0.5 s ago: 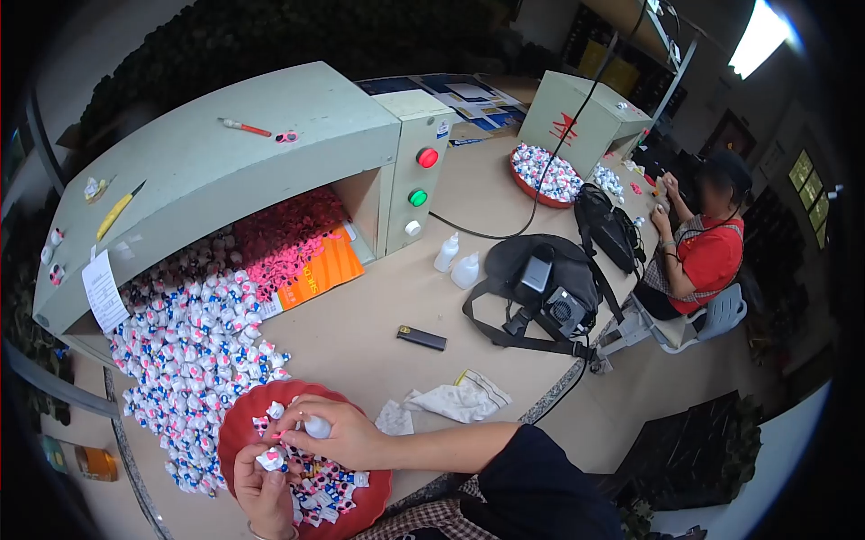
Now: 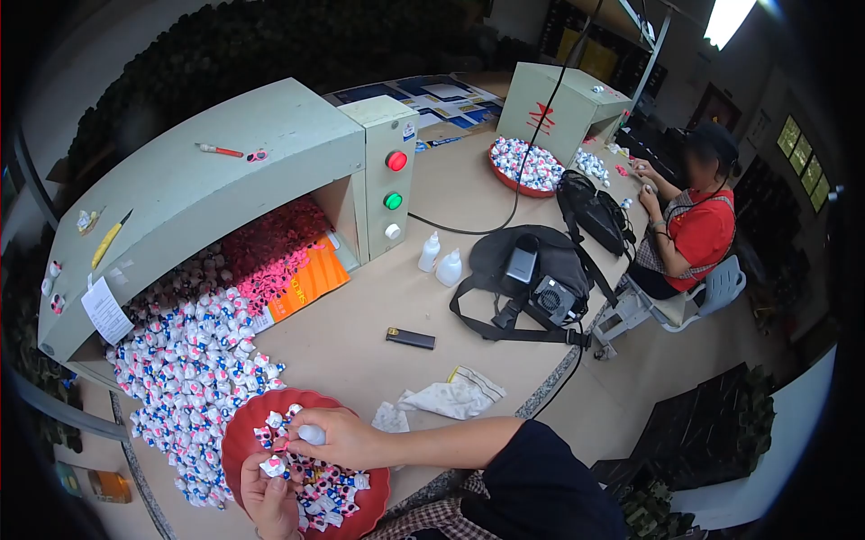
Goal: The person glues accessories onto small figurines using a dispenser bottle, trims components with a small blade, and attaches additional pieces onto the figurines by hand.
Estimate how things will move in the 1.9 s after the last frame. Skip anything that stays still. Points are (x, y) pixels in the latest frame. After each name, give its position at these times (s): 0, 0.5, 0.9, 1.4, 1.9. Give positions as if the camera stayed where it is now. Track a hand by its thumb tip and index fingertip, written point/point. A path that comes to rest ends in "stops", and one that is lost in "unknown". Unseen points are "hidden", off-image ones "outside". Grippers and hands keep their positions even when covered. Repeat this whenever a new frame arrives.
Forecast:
left hand: (274, 475)/(262, 451) (278, 465)/(263, 439) (285, 467)/(270, 441) (282, 467)/(278, 446) (260, 494)/(224, 465)
right hand: (294, 446)/(295, 434) (303, 448)/(307, 442) (292, 457)/(298, 453) (292, 462)/(289, 449) (304, 450)/(294, 433)

